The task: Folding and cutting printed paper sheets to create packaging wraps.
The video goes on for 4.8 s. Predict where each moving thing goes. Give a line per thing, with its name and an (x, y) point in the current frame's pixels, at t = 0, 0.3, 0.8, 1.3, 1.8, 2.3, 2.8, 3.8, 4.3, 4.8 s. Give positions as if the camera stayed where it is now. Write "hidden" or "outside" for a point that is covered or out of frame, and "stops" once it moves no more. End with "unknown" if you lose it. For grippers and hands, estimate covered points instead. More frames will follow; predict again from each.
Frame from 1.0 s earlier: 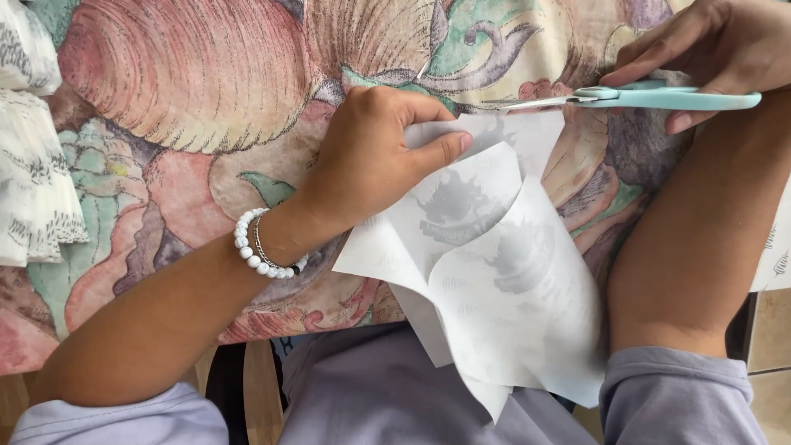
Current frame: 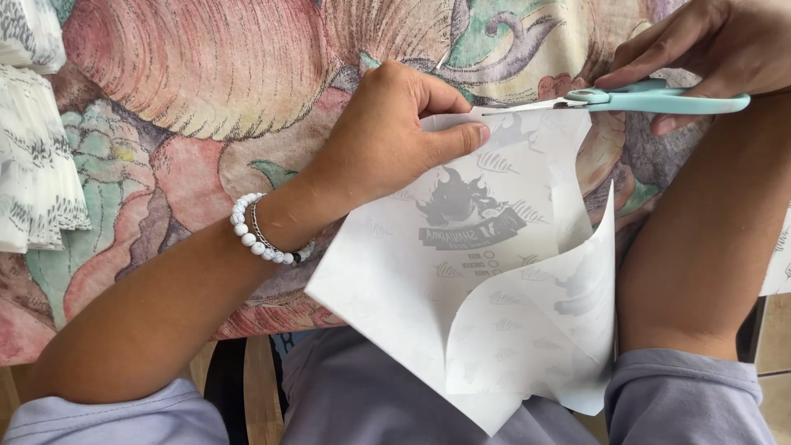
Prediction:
white printed paper sheet: (476, 260) (486, 259) (495, 258) (504, 257) (508, 256) (505, 258) (507, 255) (470, 254) stops

